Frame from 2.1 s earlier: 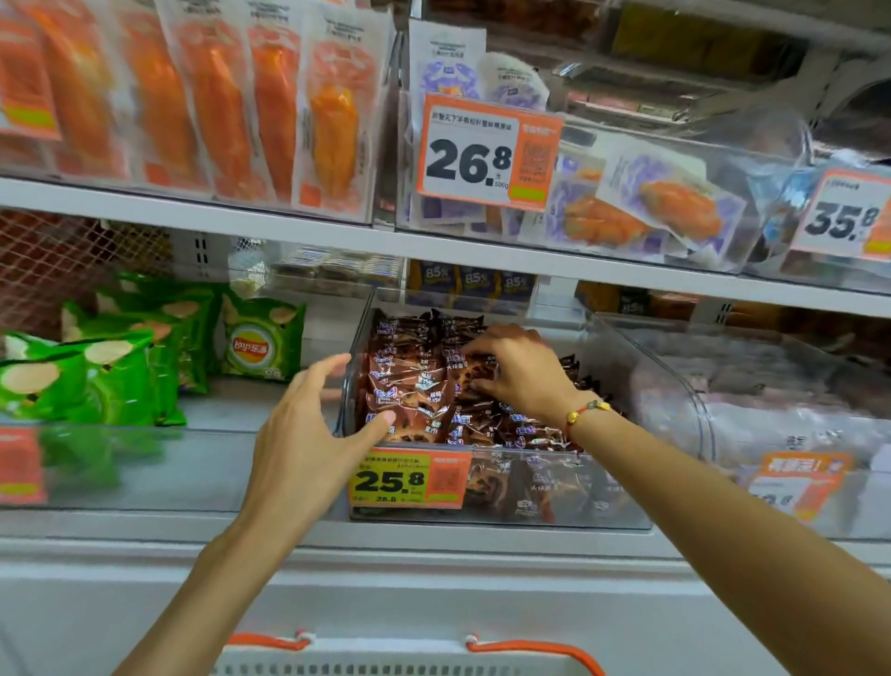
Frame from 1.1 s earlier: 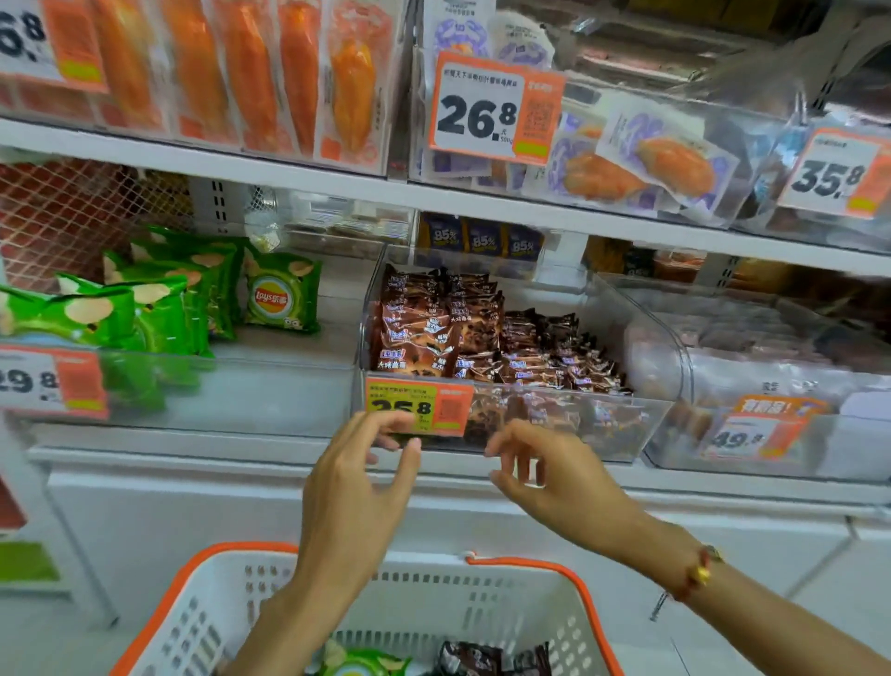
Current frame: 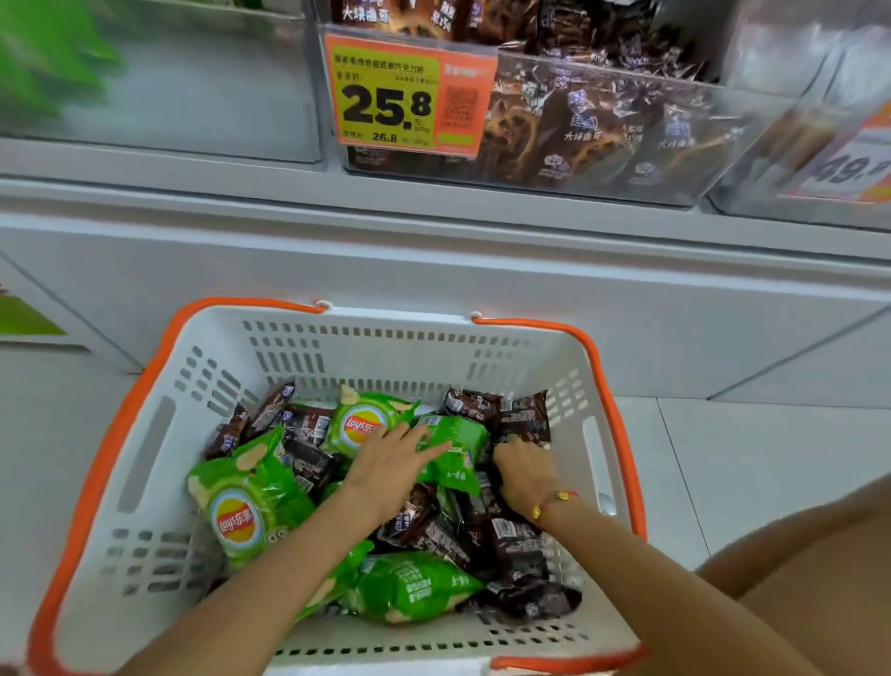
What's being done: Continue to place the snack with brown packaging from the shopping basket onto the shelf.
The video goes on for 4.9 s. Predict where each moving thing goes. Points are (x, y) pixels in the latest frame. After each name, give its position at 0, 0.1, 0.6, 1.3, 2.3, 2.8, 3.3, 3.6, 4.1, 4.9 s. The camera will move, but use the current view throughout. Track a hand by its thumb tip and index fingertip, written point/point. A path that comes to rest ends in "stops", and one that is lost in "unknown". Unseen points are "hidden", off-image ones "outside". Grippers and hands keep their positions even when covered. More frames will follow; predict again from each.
brown cookie packet: hidden hidden (486, 359) (490, 140) outside (501, 6) (512, 2) stops
left hand: (397, 472)/(454, 429) (417, 477)/(454, 430) (478, 377)/(462, 328) (465, 116)/(465, 82) (370, 10)/outside (368, 10)/outside (407, 110)/(388, 38) (434, 382)/(450, 364) (427, 479)/(458, 445) (437, 270)/(440, 266)
right hand: (512, 468)/(502, 456) (514, 463)/(507, 453) (505, 339)/(511, 343) (493, 157)/(491, 67) (506, 1)/outside (516, 16)/outside (558, 176)/(555, 164) (518, 417)/(506, 418) (532, 523)/(512, 503) (503, 214)/(489, 276)

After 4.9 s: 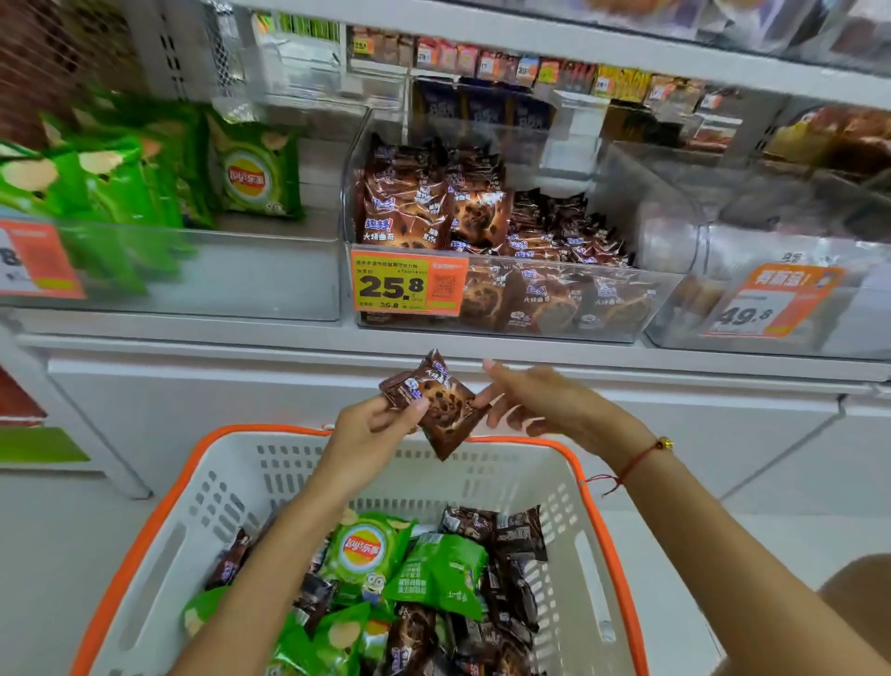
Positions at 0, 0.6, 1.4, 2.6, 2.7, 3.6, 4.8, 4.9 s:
brown cookie packet: (437, 403) (458, 339) (479, 222) (481, 216) (481, 216) (481, 216) hidden hidden
brown cookie packet: hidden hidden hidden hidden hidden (494, 548) (496, 214) (525, 172)
left hand: (429, 401)/(432, 397) (447, 338)/(444, 322) (395, 226)/(341, 162) (441, 396)/(443, 375) (438, 472)/(449, 450) (442, 578)/(451, 541) (442, 237)/(425, 196) (396, 213)/(374, 162)
right hand: (480, 356)/(473, 404) (459, 333)/(469, 302) (477, 227)/(470, 182) (502, 422)/(495, 412) (504, 494)/(489, 492) (504, 533)/(492, 520) (508, 217)/(496, 187) (531, 171)/(518, 145)

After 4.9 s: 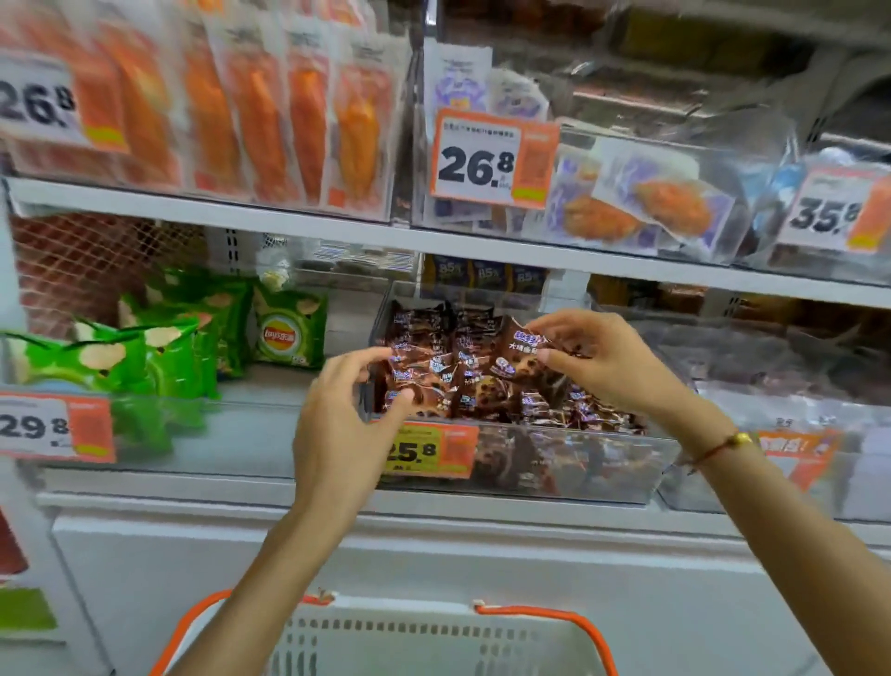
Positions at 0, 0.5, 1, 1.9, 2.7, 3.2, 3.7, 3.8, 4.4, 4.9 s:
brown cookie packet: (526, 354) (488, 393) (487, 390) (487, 390) (487, 390) (487, 390) (487, 390) hidden hidden hidden
brown cookie packet: outside outside outside outside (509, 668) (492, 486) (523, 350) (497, 379) (495, 402) (493, 396)
left hand: (413, 390)/(396, 350) (405, 384)/(376, 338) (406, 402)/(369, 351) outside outside/(444, 624) (465, 519)/(476, 514) (416, 419)/(406, 377) (412, 406)/(420, 374) (473, 384)/(481, 369) (450, 428)/(461, 408)
right hand: (532, 352)/(519, 331) (479, 392)/(471, 373) (511, 392)/(500, 367) outside (501, 649)/(511, 666) (496, 505)/(492, 479) (531, 353)/(521, 317) (510, 383)/(502, 355) (496, 399)/(486, 379) (545, 427)/(544, 419)

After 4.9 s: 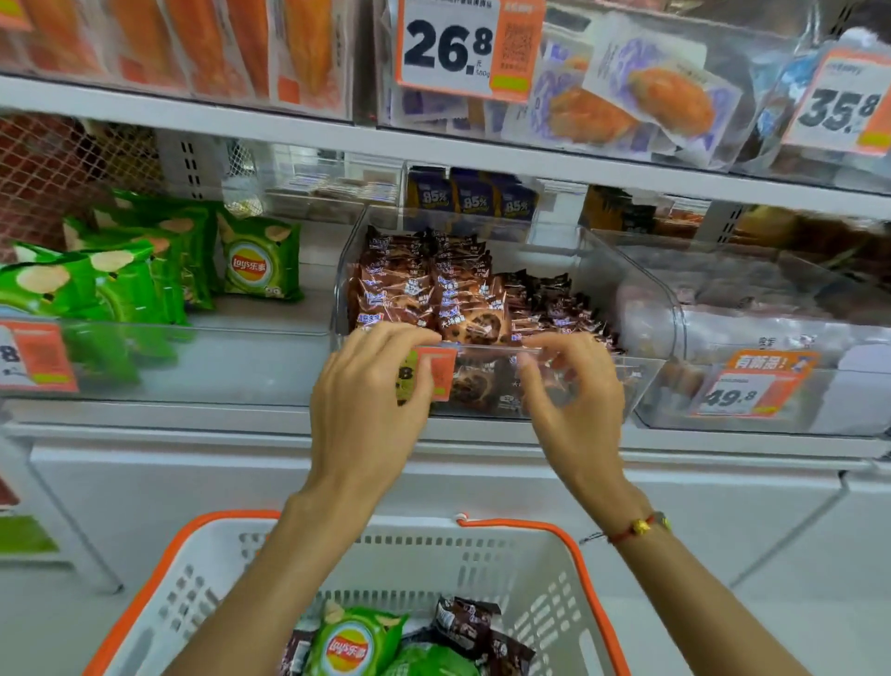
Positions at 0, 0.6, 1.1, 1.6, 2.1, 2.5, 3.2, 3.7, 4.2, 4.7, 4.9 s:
brown cookie packet: (465, 622) (465, 622) (456, 632) (442, 548) (476, 433) (533, 309) (489, 316) (485, 317) (479, 307) (472, 314) (470, 322)
left hand: (424, 352)/(436, 331) (419, 656)/(427, 629) outside/(428, 661) (418, 540)/(423, 555) (451, 453)/(451, 440) (450, 317)/(448, 303) (475, 303)/(471, 286) (464, 306)/(477, 281) (472, 291)/(470, 280) (460, 289)/(453, 296) (461, 297)/(459, 294)
right hand: (523, 349)/(523, 342) outside (483, 647)/(476, 636) (466, 553)/(448, 532) (495, 442)/(494, 433) (538, 314)/(537, 293) (482, 318)/(465, 291) (495, 296)/(486, 301) (502, 284)/(498, 286) (474, 318)/(460, 289) (474, 322)/(461, 293)

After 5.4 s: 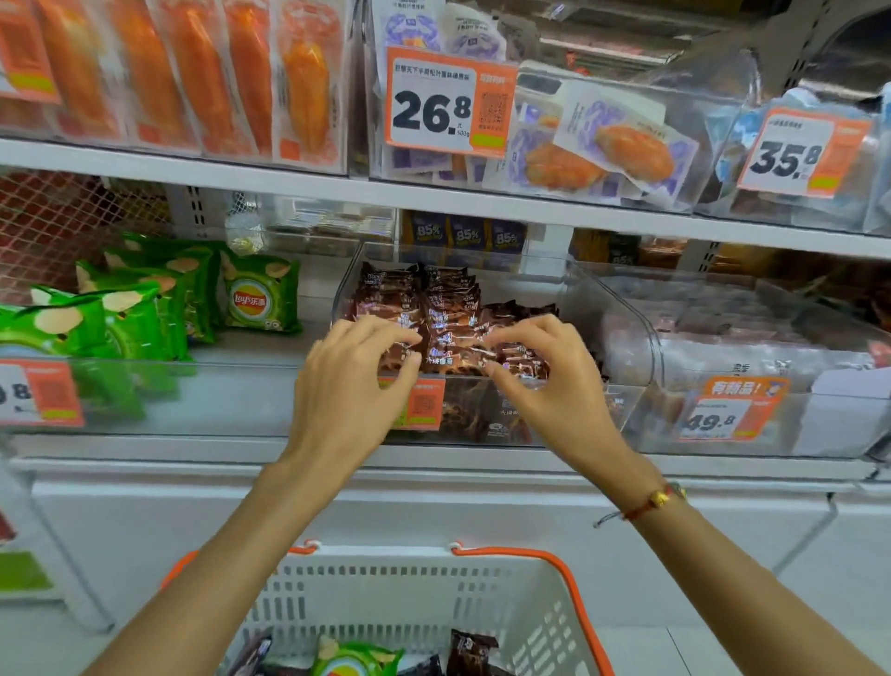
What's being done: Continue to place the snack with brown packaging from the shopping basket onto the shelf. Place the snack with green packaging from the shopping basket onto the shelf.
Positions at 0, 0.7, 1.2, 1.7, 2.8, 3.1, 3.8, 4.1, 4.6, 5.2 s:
green Lay's chip bag: hidden outside outside (337, 568) (237, 306) (234, 309) (212, 306) stops
green Lay's chip bag: (355, 662) (355, 662) (355, 662) (355, 662) (355, 662) (355, 662) (355, 662) (355, 662) outside outside
left hand: (415, 352)/(418, 339) outside (389, 628)/(397, 649) (328, 563)/(339, 531) (95, 280)/(102, 323) (93, 280)/(106, 321) (117, 280)/(131, 274) (183, 396)/(190, 401) (275, 646)/(285, 651) outside/(324, 662)
right hand: (485, 365)/(484, 341) outside (429, 659)/(434, 648) (390, 523)/(393, 503) (236, 312)/(252, 269) (240, 304)/(241, 265) (225, 314)/(228, 283) (210, 415)/(200, 400) outside/(342, 652) (356, 656)/(372, 675)

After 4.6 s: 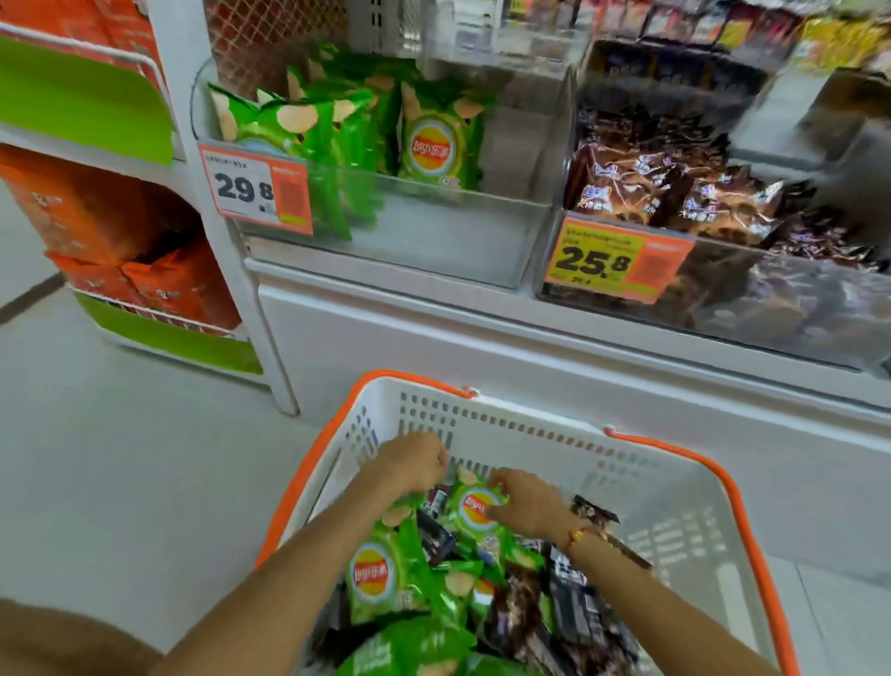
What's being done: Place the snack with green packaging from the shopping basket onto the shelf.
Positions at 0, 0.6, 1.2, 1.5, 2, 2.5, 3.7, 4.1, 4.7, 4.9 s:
green Lay's chip bag: (476, 510) (489, 513) (473, 367) (456, 262) (429, 105) (443, 134) (419, 161) stops
green Lay's chip bag: (381, 569) (381, 569) (381, 569) (381, 569) (381, 569) (381, 569) (381, 569) (381, 569) (406, 546) (442, 470)
left hand: (439, 463)/(444, 469) (482, 504)/(464, 487) (466, 322)/(475, 304) (432, 222)/(441, 199) (291, 129)/(284, 70) (287, 128)/(285, 76) (384, 237)/(392, 238) (393, 451)/(386, 440) (401, 518)/(400, 479) (414, 448)/(417, 403)
right hand: (482, 503)/(487, 484) (499, 491)/(510, 509) (506, 347)/(526, 304) (449, 269)/(481, 195) (442, 66)/(472, 68) (452, 109)/(482, 87) (447, 236)/(442, 215) (457, 486)/(446, 483) (414, 525)/(435, 497) (450, 455)/(465, 422)

